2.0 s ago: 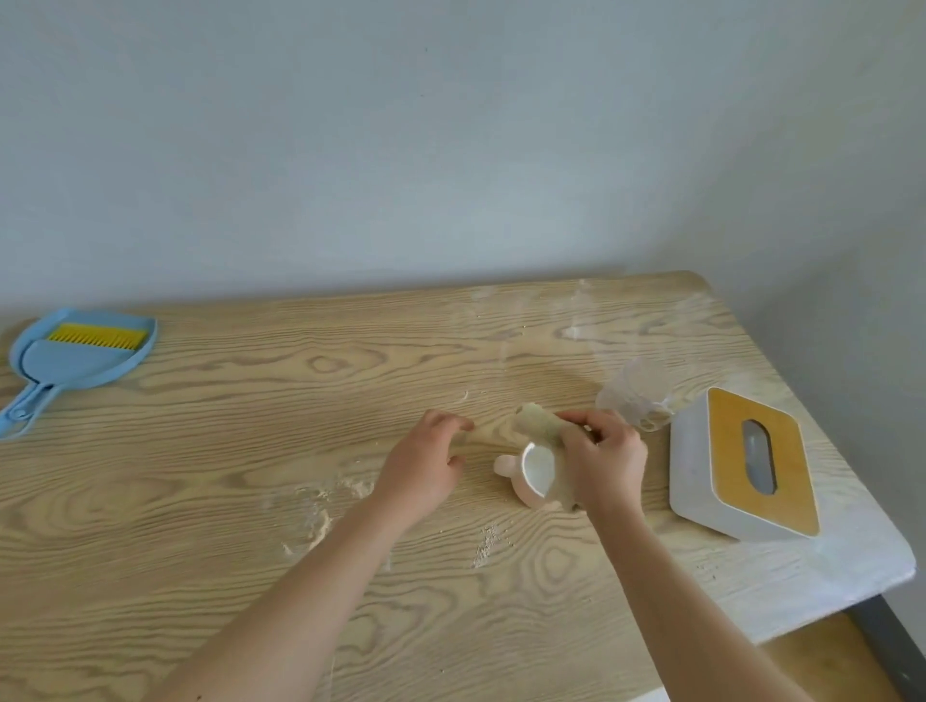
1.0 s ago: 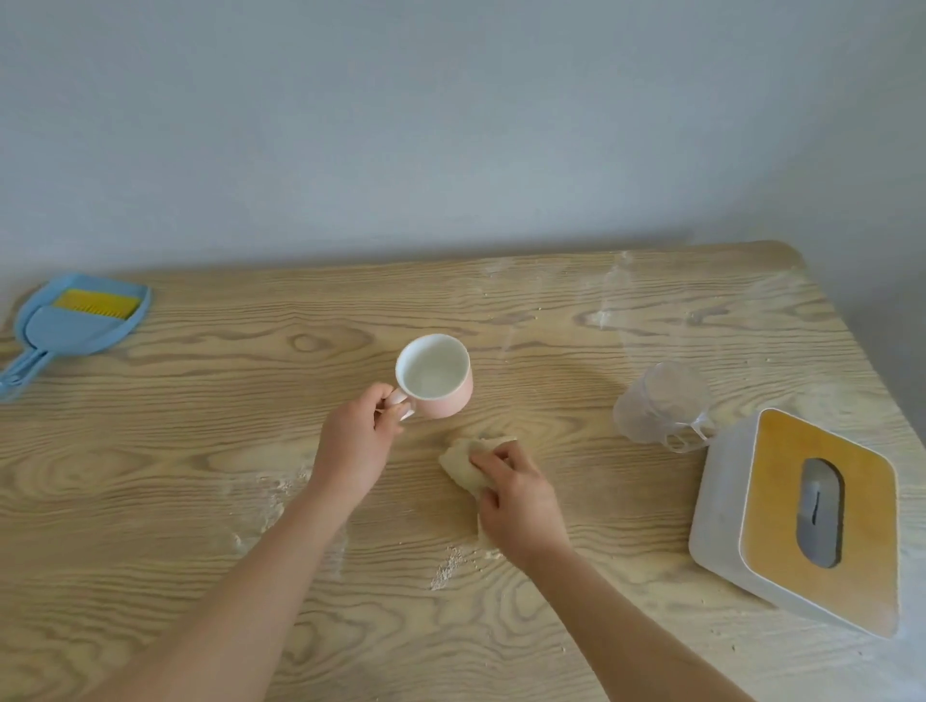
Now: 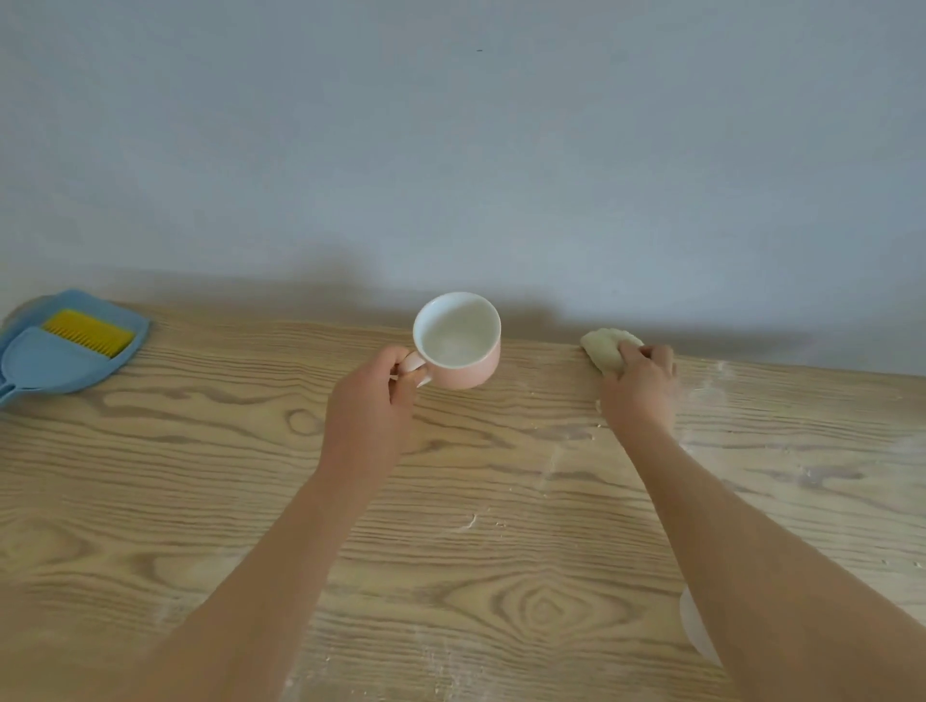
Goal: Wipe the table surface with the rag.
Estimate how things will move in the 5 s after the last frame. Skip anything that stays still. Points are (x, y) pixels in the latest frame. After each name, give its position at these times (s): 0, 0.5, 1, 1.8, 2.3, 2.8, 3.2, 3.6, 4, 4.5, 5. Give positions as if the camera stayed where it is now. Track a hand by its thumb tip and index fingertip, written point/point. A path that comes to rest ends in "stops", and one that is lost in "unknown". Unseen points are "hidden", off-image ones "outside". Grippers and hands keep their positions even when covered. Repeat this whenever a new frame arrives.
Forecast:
pale green rag: (608, 349) (438, 441) (376, 434) (477, 433) (535, 416) (325, 499) (499, 456) (352, 569) (490, 455) (244, 582) (553, 486)
pink and white mug: (459, 340) (412, 333) (354, 349) (345, 363) stops
left hand: (418, 367)/(420, 372) (372, 361)/(376, 361) (309, 382)/(320, 376) (291, 383)/(301, 382) (336, 460)/(361, 413) (282, 512)/(323, 465) (278, 542)/(323, 495) (296, 580)/(336, 529) (222, 598)/(264, 540) (186, 607)/(223, 546) (265, 593)/(304, 541)
right hand: (626, 377)/(618, 353) (473, 440)/(445, 411) (407, 459)/(378, 436) (503, 457)/(486, 424) (554, 437)/(555, 398) (345, 551)/(308, 528) (518, 484)/(515, 441) (379, 611)/(353, 566) (509, 479)/(511, 436) (277, 592)/(237, 568) (576, 507)/(575, 464)

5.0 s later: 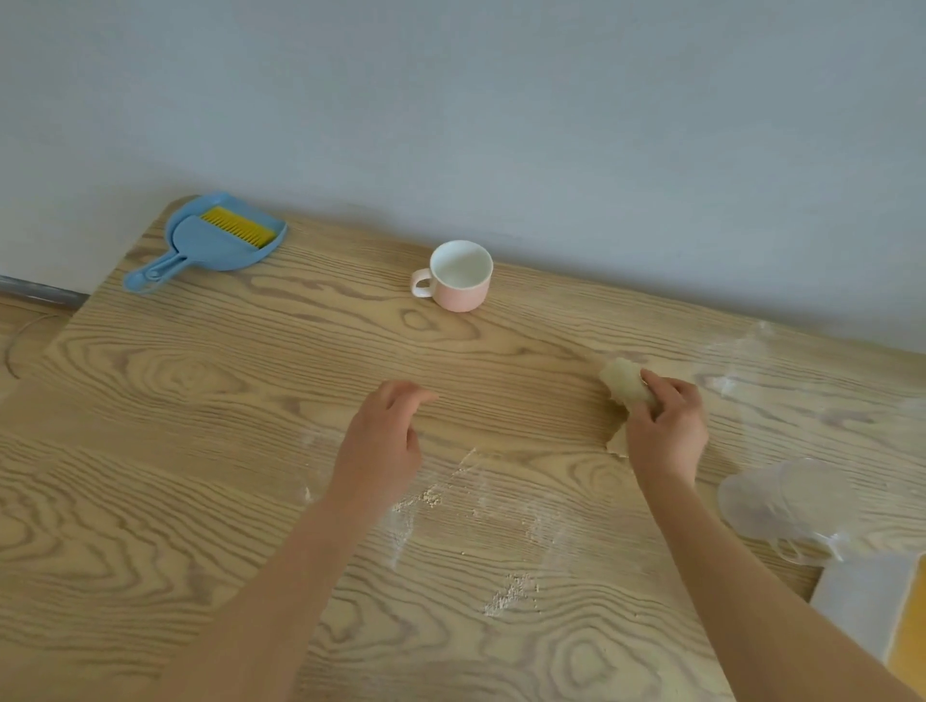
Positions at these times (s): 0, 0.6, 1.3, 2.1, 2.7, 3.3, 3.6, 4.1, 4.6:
pale green rag: (627, 388) (461, 420) (329, 406) (540, 459) (536, 489) (643, 501) (629, 520) (648, 498) (655, 534)
left hand: (400, 427)/(434, 393) (361, 424)/(397, 389) (269, 400)/(304, 370) (357, 456)/(393, 432) (431, 459)/(471, 438) (482, 469)/(520, 452) (488, 467)/(529, 451) (495, 457)/(538, 440) (503, 465)/(550, 445)
right hand: (647, 403)/(647, 372) (491, 418)/(474, 387) (358, 411)/(331, 392) (539, 496)/(549, 454) (564, 507)/(557, 476) (662, 516)/(659, 514) (700, 499)/(691, 498) (722, 491)/(708, 485) (727, 520)/(719, 514)

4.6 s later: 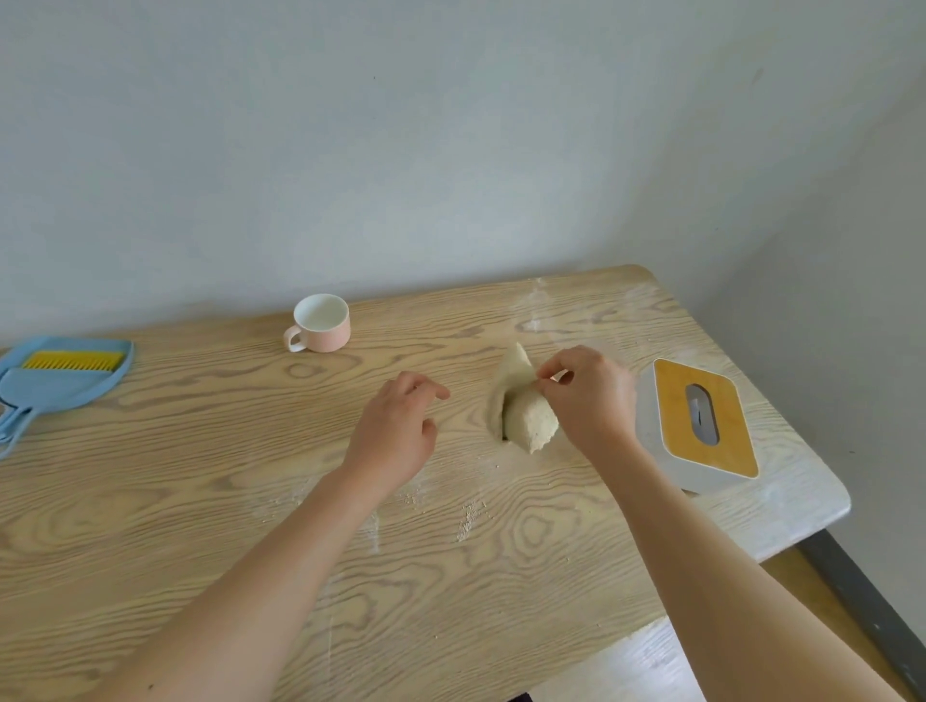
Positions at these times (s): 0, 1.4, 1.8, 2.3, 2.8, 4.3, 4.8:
pale green rag: (521, 402) (678, 329) (647, 310) (530, 296) (475, 323) (538, 302) (490, 309)
clear plastic cup: (588, 377) (588, 377) (589, 373) (443, 319) (394, 308) stops
left hand: (422, 418)/(444, 391) (595, 380)/(590, 327) (606, 377)/(598, 327) (467, 327)/(434, 286) (417, 312)/(375, 277) (443, 328)/(458, 302) (430, 333)/(446, 309)
right hand: (548, 373)/(543, 373) (727, 300)/(713, 287) (677, 281)/(665, 270) (564, 266)/(553, 258) (479, 339)/(472, 312) (556, 309)/(546, 289) (505, 302)/(490, 289)

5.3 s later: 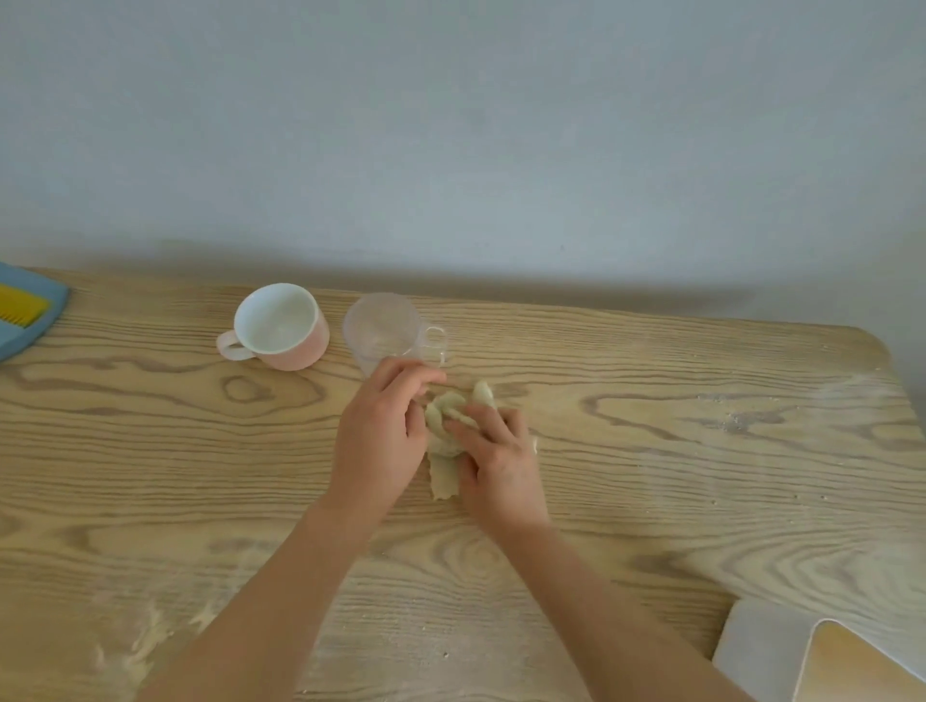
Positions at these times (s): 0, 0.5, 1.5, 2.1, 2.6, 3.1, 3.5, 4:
pale green rag: (453, 430) (596, 417) (411, 430) (567, 493) (480, 418) (404, 533) (471, 597) (562, 655)
left hand: (403, 405)/(441, 377) (373, 438)/(409, 417) (289, 486)/(325, 468) (307, 505)/(343, 486) (277, 493)/(313, 478) (278, 510)/(311, 497) (338, 547)/(372, 539) (484, 597)/(530, 597)
right hand: (470, 448)/(446, 424) (627, 429)/(626, 395) (425, 464)/(402, 418) (573, 530)/(584, 482) (503, 433)/(501, 397) (435, 558)/(423, 505) (493, 648)/(484, 585) (574, 695)/(563, 631)

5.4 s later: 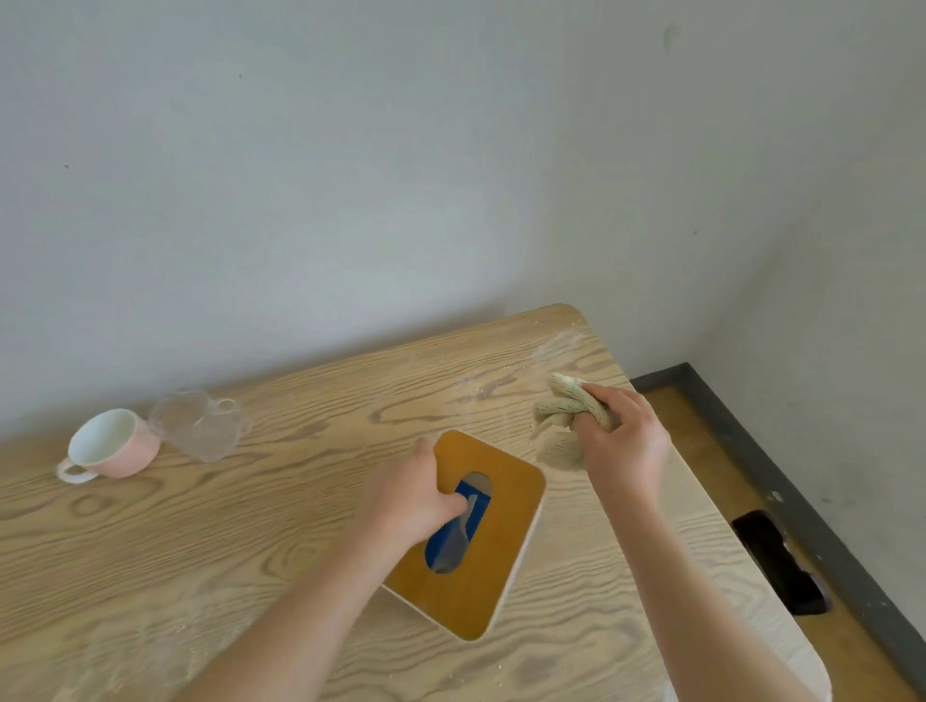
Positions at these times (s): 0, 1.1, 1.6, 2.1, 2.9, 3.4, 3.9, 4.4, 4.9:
pale green rag: (567, 412) (441, 395) (559, 310) (503, 347) (430, 362) (475, 362) (443, 434) (413, 360) (465, 357)
white tissue box with wooden lid: (460, 530) (330, 385) (319, 382) stops
left hand: (458, 495)/(438, 450) (355, 356)/(360, 312) (473, 344)/(484, 309) (461, 335)/(468, 309) (401, 324)/(423, 306) (406, 325)/(431, 310) (412, 333)/(438, 317) (390, 367)/(394, 343) (393, 375)/(392, 352)
right hand: (584, 414)/(584, 385) (453, 388)/(449, 367) (576, 307)/(575, 284) (522, 361)/(503, 341) (436, 384)/(414, 365) (493, 374)/(472, 350) (465, 446)/(436, 431) (425, 360)/(401, 345) (484, 357)/(467, 341)

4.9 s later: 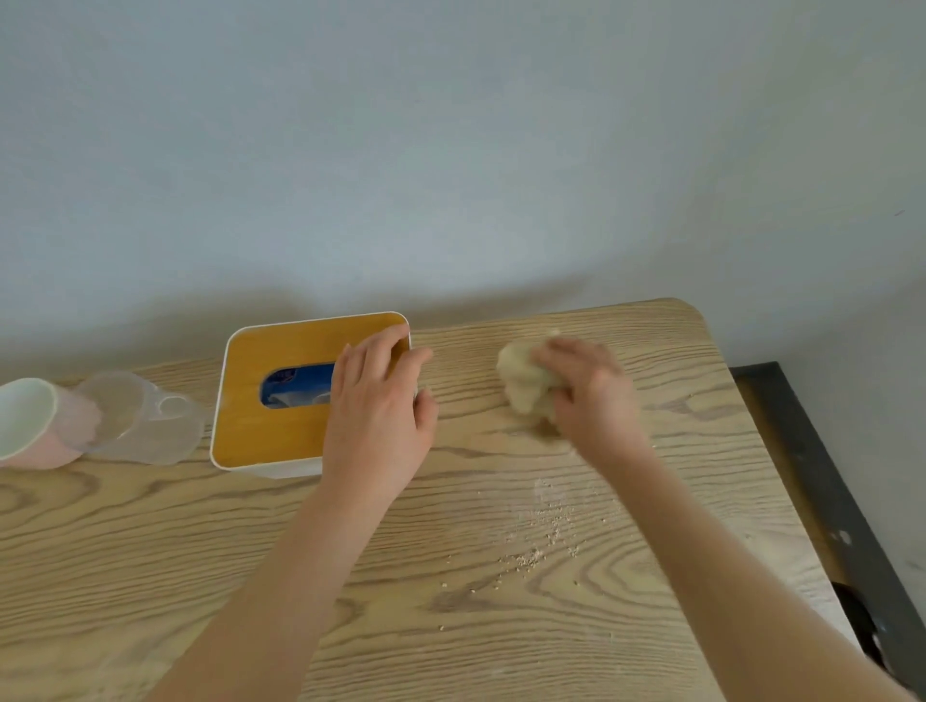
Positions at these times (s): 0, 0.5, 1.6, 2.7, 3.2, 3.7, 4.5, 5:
pale green rag: (528, 376) (460, 454) (438, 355) (427, 482) (666, 382) (636, 402) (552, 529) (766, 529)
white tissue box with wooden lid: (301, 392) (301, 392) (295, 258) (332, 325) (415, 318) (485, 286) (633, 332) (658, 352)
left hand: (419, 396)/(422, 358) (427, 388)/(395, 344) (359, 316)/(330, 216) (390, 379)/(373, 290) (474, 379)/(460, 285) (542, 344)/(533, 248) (665, 387)/(678, 326) (560, 485)/(547, 446)
right hand: (558, 384)/(534, 351) (494, 453)/(458, 430) (468, 362)/(446, 330) (455, 498)/(417, 467) (669, 395)/(672, 361) (682, 429)/(653, 368) (583, 552)/(540, 497) (794, 555)/(801, 502)

